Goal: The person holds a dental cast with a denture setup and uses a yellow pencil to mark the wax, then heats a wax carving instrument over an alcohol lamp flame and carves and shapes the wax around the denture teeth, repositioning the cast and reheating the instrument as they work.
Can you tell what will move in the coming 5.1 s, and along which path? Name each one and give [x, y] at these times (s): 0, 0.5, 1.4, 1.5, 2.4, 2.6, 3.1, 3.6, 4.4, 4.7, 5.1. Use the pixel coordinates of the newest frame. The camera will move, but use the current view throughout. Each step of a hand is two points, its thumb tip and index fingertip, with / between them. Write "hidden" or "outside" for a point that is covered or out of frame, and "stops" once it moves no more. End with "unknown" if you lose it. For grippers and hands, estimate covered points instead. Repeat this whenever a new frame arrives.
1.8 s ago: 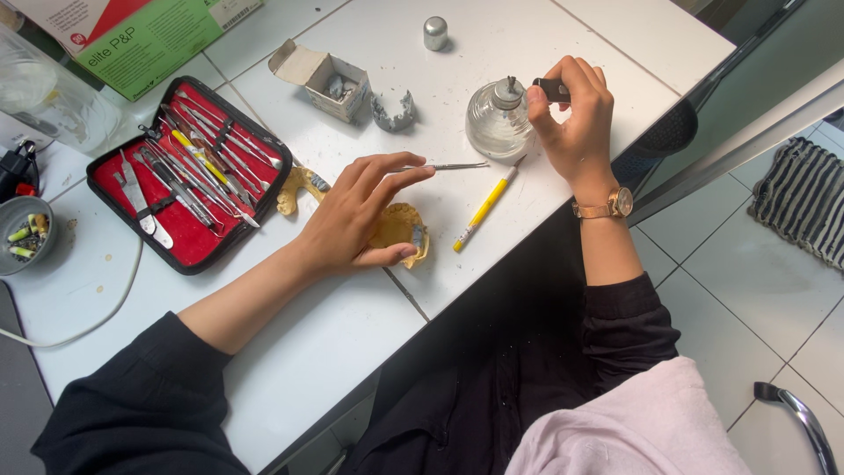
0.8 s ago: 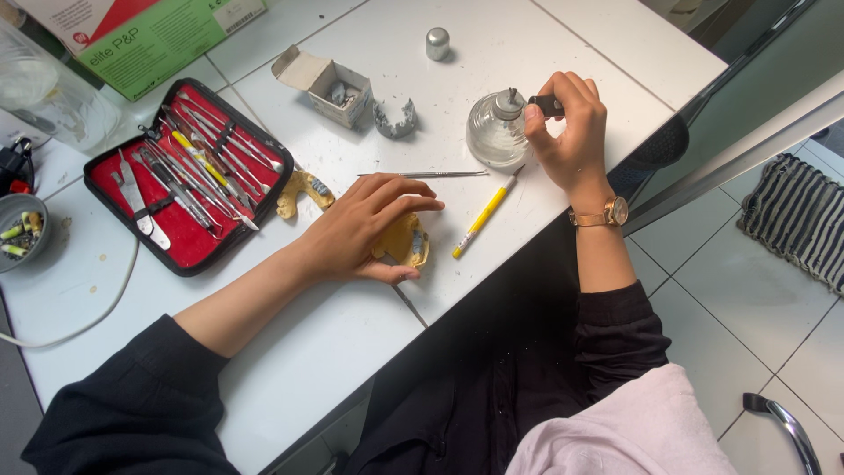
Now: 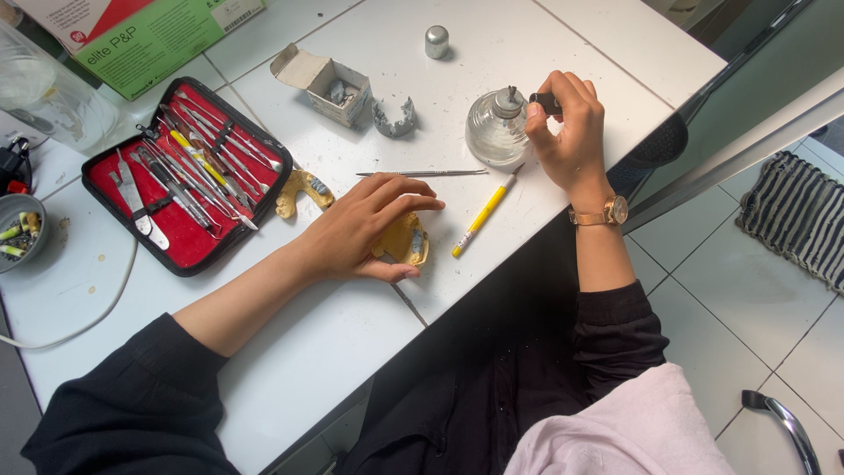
black lighter: [549, 103] [545, 96] [542, 95] [542, 95] [540, 95] [540, 95] [555, 88] [560, 88] [547, 104] stops
right hand: [523, 104]/[544, 110] [524, 101]/[535, 103] [519, 103]/[531, 93] [519, 104]/[531, 92] [519, 105]/[530, 93] [518, 104]/[531, 93] [533, 87]/[544, 85] [535, 83]/[553, 70] [527, 111]/[533, 91] [530, 110]/[536, 90] [643, 77]/[645, 71]

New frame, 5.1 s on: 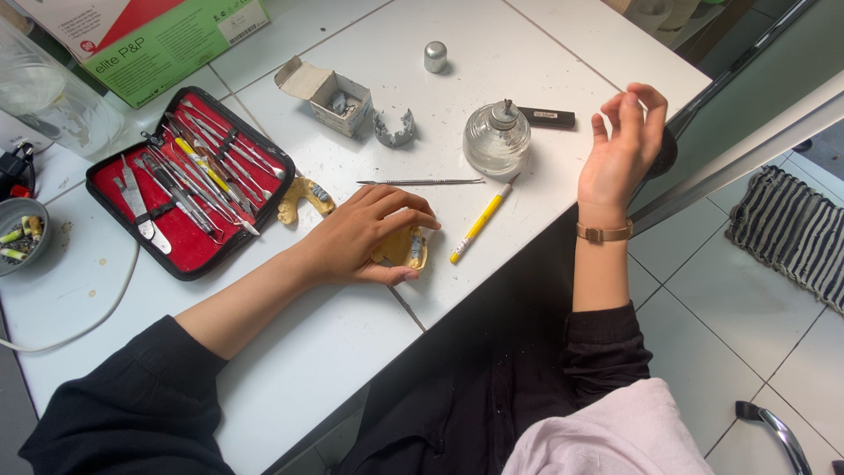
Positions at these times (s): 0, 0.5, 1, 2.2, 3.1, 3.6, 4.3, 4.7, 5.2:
metal wax carving instrument: [421, 182] [421, 182] [421, 182] [501, 187] [513, 188] [513, 189] [496, 247] [498, 264] [500, 259]
yellow upper-jaw dental cast with wax: [401, 247] [401, 245] [404, 244] [403, 247] [405, 242] [405, 238] [408, 228] [412, 227] [413, 221]
left hand: [417, 278]/[431, 228] [418, 275]/[432, 228] [421, 277]/[436, 222] [421, 286]/[425, 235] [426, 280]/[421, 231] [425, 281]/[415, 222] [431, 255]/[414, 201] [415, 232]/[419, 204] [411, 234]/[426, 206]
right hand: [632, 91]/[634, 86] [654, 101]/[655, 94] [493, 170]/[491, 162] [556, 147]/[551, 150] [507, 173]/[533, 185] [510, 173]/[521, 169] [459, 234]/[470, 222] [458, 244]/[471, 245] [460, 245]/[477, 246]

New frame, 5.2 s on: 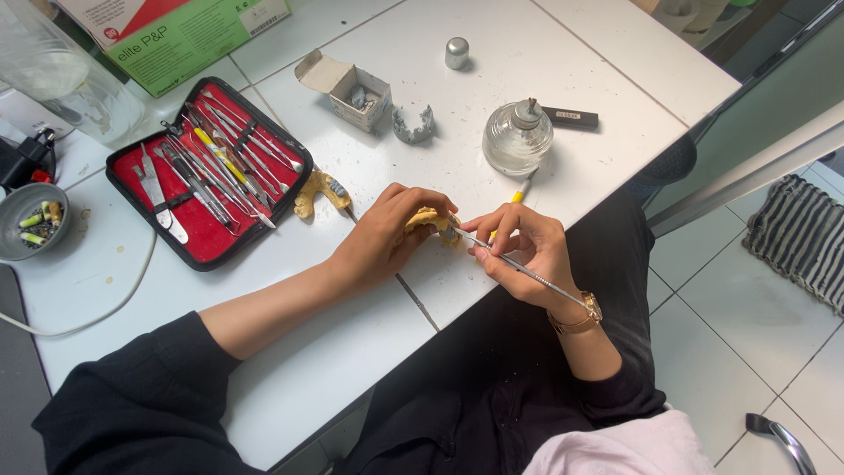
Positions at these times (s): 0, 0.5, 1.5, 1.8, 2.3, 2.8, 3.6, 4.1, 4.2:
metal wax carving instrument: [521, 268] [522, 268] [520, 271] [517, 272] [621, 238] [615, 135] [624, 131] [613, 150] [595, 162]
yellow upper-jaw dental cast with wax: [431, 224] [434, 221] [434, 234] [433, 234] [435, 233] [438, 222] [445, 211] [443, 219] [443, 221]
left hand: [429, 236]/[445, 209] [431, 231]/[448, 207] [441, 234]/[449, 215] [440, 236]/[448, 217] [445, 226]/[456, 212] [443, 215]/[449, 198] [445, 201]/[449, 185] [446, 211]/[447, 195] [447, 212]/[448, 196]
right hand: [479, 250]/[497, 253] [480, 246]/[495, 249] [475, 246]/[493, 252] [469, 243]/[489, 250] [623, 202]/[583, 177] [593, 114]/[613, 114] [596, 122]/[618, 119] [592, 121]/[600, 112] [564, 134]/[588, 127]

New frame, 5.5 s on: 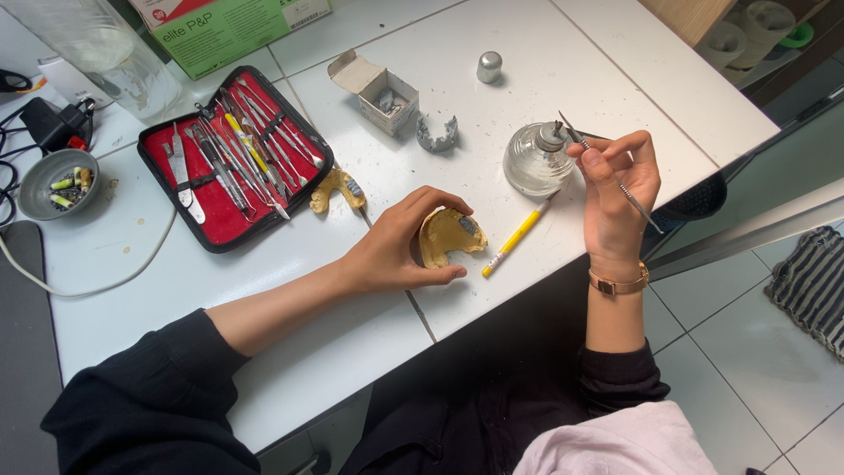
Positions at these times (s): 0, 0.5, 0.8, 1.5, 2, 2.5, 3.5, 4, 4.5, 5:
metal wax carving instrument: [611, 173] [606, 179] [606, 179] [612, 174] [615, 169] [612, 174] [727, 226] [730, 226] [733, 221] [610, 182]
right hand: [588, 155]/[608, 155] [579, 169]/[602, 162] [578, 170]/[599, 167] [599, 159]/[617, 165] [617, 148]/[623, 161] [605, 155]/[622, 162] [695, 192]/[723, 202] [698, 192]/[723, 208] [692, 191]/[720, 210] [578, 158]/[607, 161]

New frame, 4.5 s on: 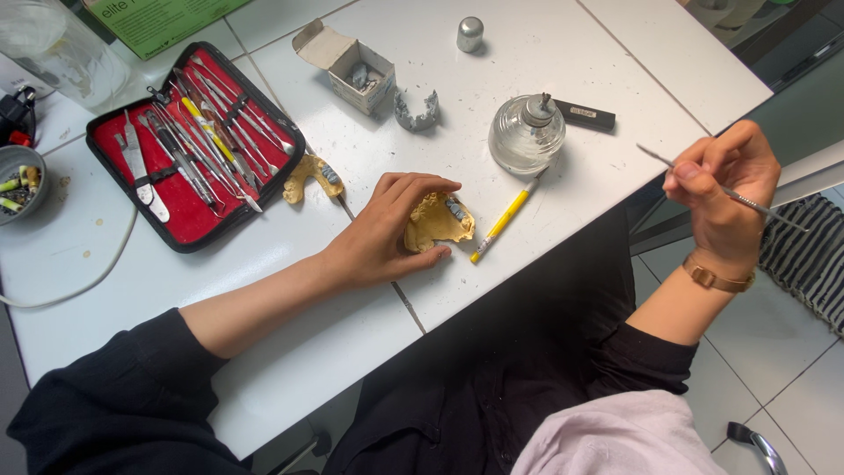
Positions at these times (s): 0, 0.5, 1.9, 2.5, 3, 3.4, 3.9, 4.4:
metal wax carving instrument: [723, 189] [598, 154] [706, 211] [607, 159] [604, 144] [607, 146] [597, 148] [598, 167]
left hand: [442, 256]/[455, 191] [443, 255]/[456, 190] [442, 254]/[454, 190] [444, 255]/[455, 190] [452, 264]/[463, 186] [458, 260]/[459, 162] [453, 304]/[457, 168] [445, 242]/[431, 169]
right hand: [682, 159]/[710, 178] [564, 130]/[595, 131] [691, 209]/[702, 199] [594, 147]/[610, 143] [594, 126]/[603, 128] [600, 125]/[607, 128] [581, 134]/[595, 130] [587, 147]/[617, 147]

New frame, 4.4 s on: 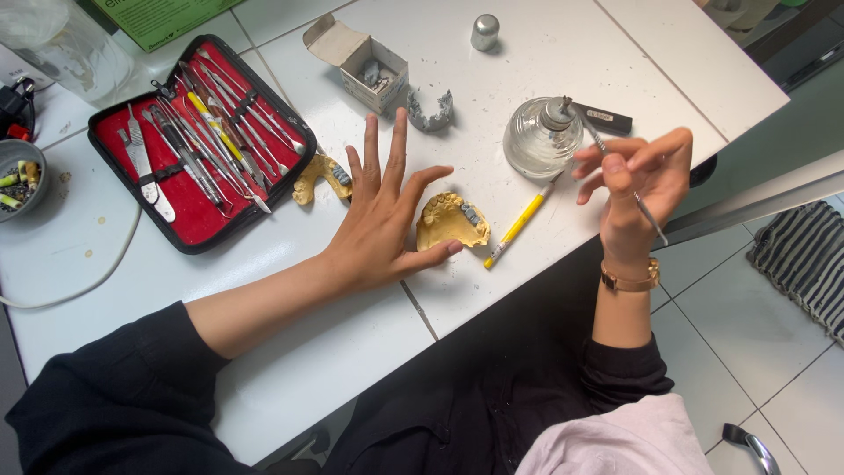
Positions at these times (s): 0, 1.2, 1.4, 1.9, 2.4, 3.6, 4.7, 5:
metal wax carving instrument: [621, 175] [585, 200] [581, 205] [580, 212] [590, 168] [601, 190] [562, 248] [559, 250]
yellow upper-jaw dental cast with wax: [451, 222] [450, 225] [450, 224] [450, 225] [451, 225] [450, 238] stops
left hand: [461, 250]/[447, 174] [460, 262]/[439, 202] [459, 262]/[440, 202] [459, 262]/[442, 202] [457, 268]/[442, 197] [452, 285]/[447, 203] [456, 287]/[456, 205] [456, 288]/[456, 206]
right hand: [611, 156]/[640, 156] [571, 178]/[598, 187] [564, 188]/[590, 197] [564, 192]/[588, 202] [573, 153]/[600, 166] [582, 158]/[601, 147] [515, 229]/[548, 224] [511, 229]/[543, 225]

